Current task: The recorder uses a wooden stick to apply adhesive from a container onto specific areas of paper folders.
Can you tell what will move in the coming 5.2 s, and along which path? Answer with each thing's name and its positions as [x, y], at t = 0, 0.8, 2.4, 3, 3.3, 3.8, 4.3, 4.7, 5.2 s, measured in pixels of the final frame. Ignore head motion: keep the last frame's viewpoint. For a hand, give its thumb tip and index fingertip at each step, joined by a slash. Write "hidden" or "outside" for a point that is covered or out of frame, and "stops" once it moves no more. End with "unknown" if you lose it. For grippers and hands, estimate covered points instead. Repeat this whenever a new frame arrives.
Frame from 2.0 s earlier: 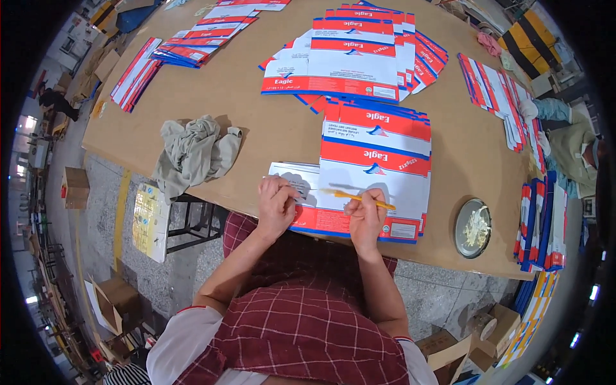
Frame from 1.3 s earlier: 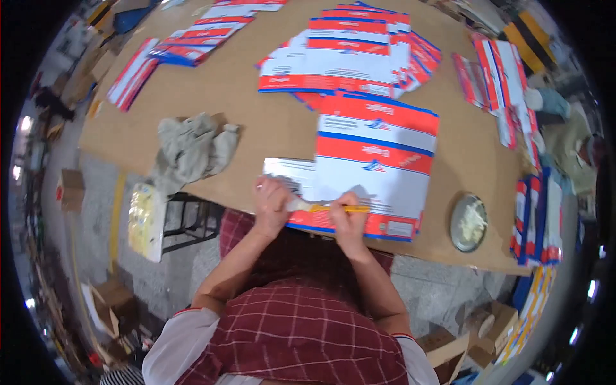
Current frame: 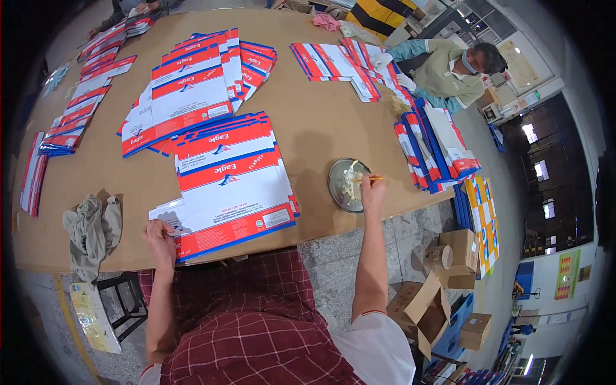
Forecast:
yellow-handled glue brush: [370, 179] [214, 219] [209, 217] [212, 216] [214, 210] [209, 216] [210, 215] [215, 210] [211, 213]
right hand: [366, 173]/[367, 177] [213, 209]/[215, 217] [201, 213]/[209, 220] [208, 207]/[213, 215] [213, 196]/[217, 210] [206, 207]/[211, 219] [206, 208]/[211, 218] [218, 196]/[218, 209] [207, 207]/[210, 215]

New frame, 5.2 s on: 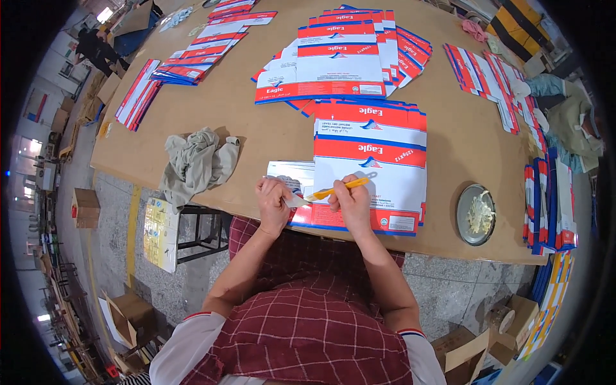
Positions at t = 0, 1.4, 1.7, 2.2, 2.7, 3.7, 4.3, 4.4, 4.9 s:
yellow-handled glue brush: [340, 189] [342, 184] [345, 186] [343, 188] [352, 184] [337, 185] [357, 184] [363, 181] [374, 175]
right hand: [338, 181]/[338, 190] [341, 177]/[340, 184] [341, 180]/[342, 186] [337, 183]/[338, 190] [352, 180]/[352, 186] [333, 180]/[334, 187] [366, 177]/[367, 184] [371, 176]/[371, 183] [383, 169]/[379, 176]

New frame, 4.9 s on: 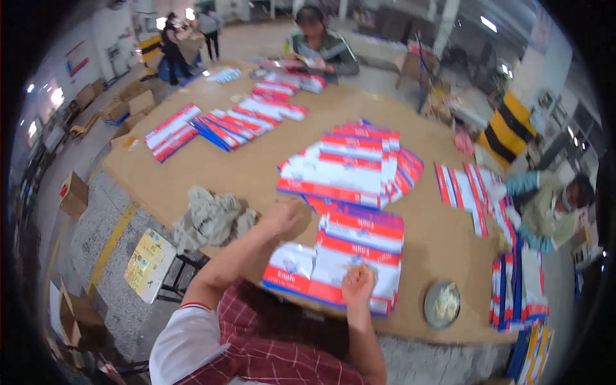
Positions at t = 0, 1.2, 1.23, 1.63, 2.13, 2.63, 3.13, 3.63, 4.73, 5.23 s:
yellow-handled glue brush: [359, 269] [340, 283] [343, 282] [344, 266] [347, 274] [331, 286] [332, 285] [324, 284] [338, 276] [335, 276]
flat Eagle carton: [348, 171] [357, 279] [361, 275] [360, 261] [360, 259] [362, 259] stops
left hand: [302, 219]/[300, 206] [284, 297]/[288, 282] [286, 298]/[289, 282] [296, 270]/[302, 255] [288, 274]/[291, 272] [286, 276]/[288, 274] stops
right hand: [367, 265]/[363, 270] [350, 278]/[349, 284] [351, 276]/[350, 282] [354, 260]/[352, 265] [354, 268]/[353, 272] [334, 285]/[336, 288] [330, 281]/[333, 286] [322, 280]/[328, 283] [343, 268]/[341, 277] [337, 268]/[335, 277]

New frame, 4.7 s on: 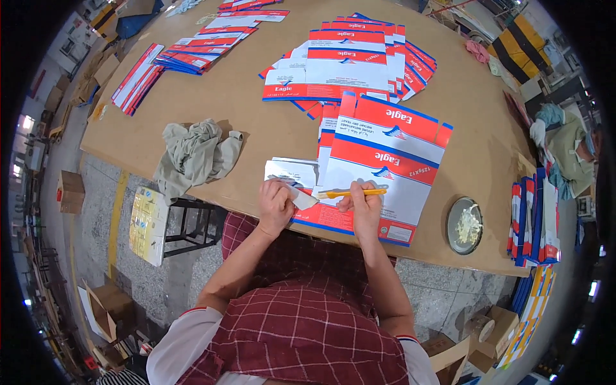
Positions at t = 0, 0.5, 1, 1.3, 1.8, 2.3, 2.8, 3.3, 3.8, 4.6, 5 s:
yellow-handled glue brush: [350, 193] [347, 192] [349, 191] [355, 190] [347, 197] [348, 197] [368, 179] [462, 230] [439, 234] [448, 228] [448, 228]
stack of flat Eagle cartons: [368, 171] [368, 171] [368, 171] [368, 171] [368, 171] [368, 171] [368, 171] [368, 171] [368, 175] [365, 173] [394, 156]
flat Eagle carton: [381, 174] [378, 177] [380, 176] [379, 178] [380, 176] [378, 177] [375, 180] [368, 179] [373, 172] hidden hidden
left hand: [287, 197]/[288, 196] [285, 197]/[286, 196] [284, 196]/[285, 196] [285, 195]/[286, 195] [284, 196]/[285, 196] [283, 195]/[285, 195] [302, 202]/[301, 192] [308, 223]/[310, 184] [302, 194]/[295, 163] [278, 177]/[274, 159] [275, 166]/[266, 135]
right hand: [355, 183]/[353, 193] [347, 182]/[346, 193] [347, 183]/[348, 193] [360, 184]/[360, 188] [342, 199]/[343, 199] [342, 197]/[343, 199] [377, 175]/[376, 177] [458, 228]/[465, 222] [434, 235]/[441, 223] [401, 185]/[402, 179] [429, 197]/[432, 182]

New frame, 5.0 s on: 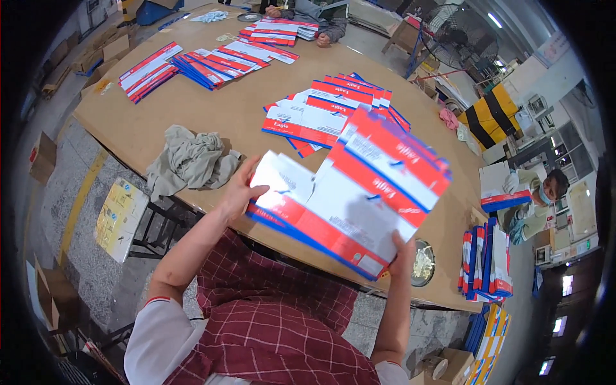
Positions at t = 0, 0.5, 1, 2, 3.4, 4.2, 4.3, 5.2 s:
stack of flat Eagle cartons: [366, 197] [361, 197] [360, 188] [364, 183] [318, 210] [328, 193] [336, 191] [386, 184]
left hand: [269, 187]/[264, 160] [275, 187]/[270, 155] [284, 170]/[273, 147] [301, 185]/[301, 182] [282, 242]/[276, 220] [230, 309]/[217, 285] [227, 313]/[222, 288] [366, 105]/[364, 85]
right hand: [391, 233]/[394, 222] [382, 223]/[385, 219] [376, 215]/[382, 204] [374, 216]/[382, 202] [334, 249]/[335, 233] [353, 231]/[373, 208] [347, 236]/[366, 211] [416, 200]/[416, 193]

